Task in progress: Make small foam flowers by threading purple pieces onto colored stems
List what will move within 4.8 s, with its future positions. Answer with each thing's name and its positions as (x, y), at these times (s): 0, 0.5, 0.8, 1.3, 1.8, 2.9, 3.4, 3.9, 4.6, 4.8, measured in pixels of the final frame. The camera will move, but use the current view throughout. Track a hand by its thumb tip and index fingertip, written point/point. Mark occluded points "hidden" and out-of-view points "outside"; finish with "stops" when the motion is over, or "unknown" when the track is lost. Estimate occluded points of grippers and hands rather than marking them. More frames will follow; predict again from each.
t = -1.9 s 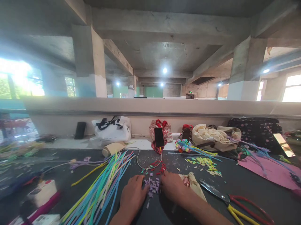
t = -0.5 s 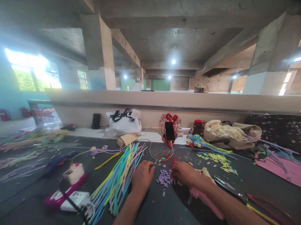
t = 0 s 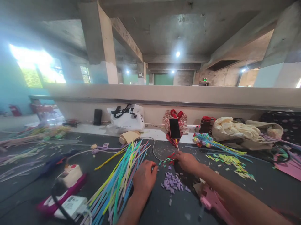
bundle of multicolored pipe cleaners: (120, 176) (120, 176) (120, 176) (120, 176) (120, 176) (124, 172) (115, 172) (125, 173) (114, 173) (115, 171)
left hand: (155, 167)/(156, 167) (155, 167)/(156, 168) (155, 165)/(156, 166) (155, 167)/(157, 168) (150, 174)/(147, 167) (128, 171)/(127, 156) (122, 165)/(121, 154) (126, 175)/(126, 161) (114, 172)/(113, 161) (114, 172)/(113, 161)
right hand: (180, 163)/(176, 163) (169, 156)/(169, 159) (170, 157)/(168, 156) (165, 164)/(161, 162) (164, 171)/(165, 174) (168, 192)/(169, 195) (154, 180)/(151, 181) (137, 170)/(134, 170) (135, 159)/(136, 158) (135, 158)/(135, 157)

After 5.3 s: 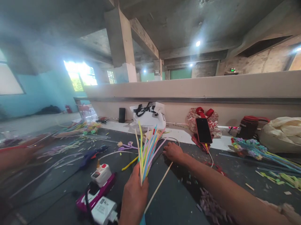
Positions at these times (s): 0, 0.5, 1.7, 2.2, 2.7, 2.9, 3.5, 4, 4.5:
bundle of multicolored pipe cleaners: (143, 177) (145, 177) (149, 178) (161, 178) (163, 172) (161, 175) (163, 176) (160, 177) (158, 178)
peach pipe cleaners: (159, 186) (159, 186) (159, 186) (159, 186) (159, 186) (159, 186) (205, 202) (203, 199) (196, 190)
left hand: (143, 178)/(141, 164) (145, 179)/(143, 163) (148, 185)/(149, 167) (159, 195)/(165, 175) (172, 176)/(169, 162) (173, 175)/(170, 166) (174, 179)/(173, 171) (169, 181)/(167, 173) (168, 181)/(166, 172)
right hand: (165, 154)/(165, 150) (172, 151)/(171, 147) (170, 150)/(170, 146) (195, 151)/(193, 149) (195, 148)/(193, 144) (194, 151)/(192, 150) (189, 209)/(185, 208) (187, 210)/(181, 206) (176, 210)/(180, 196)

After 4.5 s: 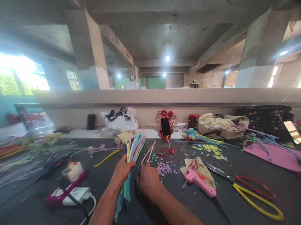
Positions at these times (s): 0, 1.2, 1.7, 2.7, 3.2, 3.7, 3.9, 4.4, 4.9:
pile of small purple pieces: (165, 169) (161, 161) (162, 162) hidden hidden (167, 164) stops
peach pipe cleaners: (149, 157) (144, 170) stops
lilac pipe cleaner: (142, 162) (142, 162) (142, 162) (142, 162) (142, 162) (142, 162) (144, 161) (147, 159) (150, 157)
right hand: (139, 177)/(143, 169) (166, 171)/(164, 171) (172, 167)/(169, 167) (162, 168)/(159, 168) (155, 161)/(152, 164) (156, 149)/(155, 151) (146, 175)/(144, 176) (148, 168)/(146, 173) (153, 160)/(148, 155)

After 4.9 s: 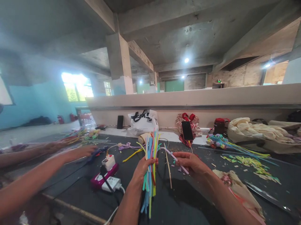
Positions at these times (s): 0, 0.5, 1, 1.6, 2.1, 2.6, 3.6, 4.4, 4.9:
bundle of multicolored pipe cleaners: (150, 167) (154, 168) (157, 168) (155, 165) (151, 165) (149, 163) (161, 167) (160, 169) (158, 166)
lilac pipe cleaner: (176, 159) (173, 162) (166, 173) (167, 159) (167, 160) (168, 167) (170, 185) stops
yellow pipe cleaner: hidden hidden hidden (164, 162) (162, 171) (162, 171) (172, 178) (176, 175) (177, 188)
left hand: (156, 161)/(156, 158) (161, 162)/(161, 158) (164, 163)/(162, 158) (162, 160)/(159, 157) (157, 159)/(157, 156) (153, 156)/(156, 154) (170, 163)/(169, 162) (166, 163)/(169, 164) (165, 162)/(165, 161)
right hand: (177, 164)/(171, 157) (173, 166)/(174, 166) (163, 170)/(166, 176) (165, 173)/(167, 176) (168, 174)/(169, 178) unknown

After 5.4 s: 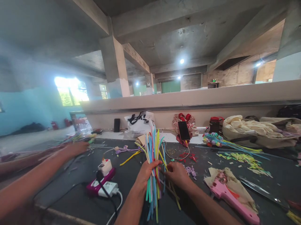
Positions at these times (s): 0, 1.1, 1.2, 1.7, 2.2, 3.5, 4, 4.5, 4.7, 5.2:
bundle of multicolored pipe cleaners: (153, 169) (146, 166) (144, 165) (143, 164) (144, 167) (147, 168) (149, 167) (154, 172) (155, 173) (159, 171)
peach pipe cleaners: hidden hidden hidden hidden hidden hidden (174, 160) (168, 163) (165, 159) (173, 163)
yellow pipe cleaner: (174, 189) (170, 168) (166, 169) (166, 162) (165, 165) (161, 164) (165, 182) stops
left hand: (160, 162)/(160, 161) (150, 158)/(150, 158) (148, 157)/(148, 158) (147, 157)/(146, 157) (148, 157)/(148, 157) (152, 158)/(153, 159) (154, 161)/(154, 159) unknown
right hand: (168, 172)/(166, 172) (169, 165)/(168, 160) (166, 166)/(167, 162) (166, 163)/(162, 160) (166, 165)/(163, 162) (171, 175)/(170, 176) (170, 158)/(170, 165) (160, 160)/(161, 165) (159, 161)/(160, 164) (165, 156)/(165, 160)

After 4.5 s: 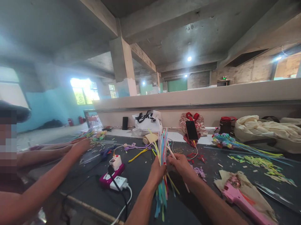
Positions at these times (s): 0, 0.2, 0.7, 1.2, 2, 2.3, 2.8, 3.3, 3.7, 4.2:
peach pipe cleaners: (176, 162) (173, 158) (181, 162) (185, 156) (183, 157) (167, 155) (159, 156) (153, 160) (151, 167) (154, 165)
right hand: (168, 159)/(169, 163) (167, 159)/(168, 163) (173, 155)/(173, 159) (182, 150)/(182, 150) (180, 149)/(178, 151) (170, 163)/(172, 166) (168, 160)/(170, 167) (178, 156)/(179, 159) (176, 164)/(174, 160) (170, 163)/(169, 167)

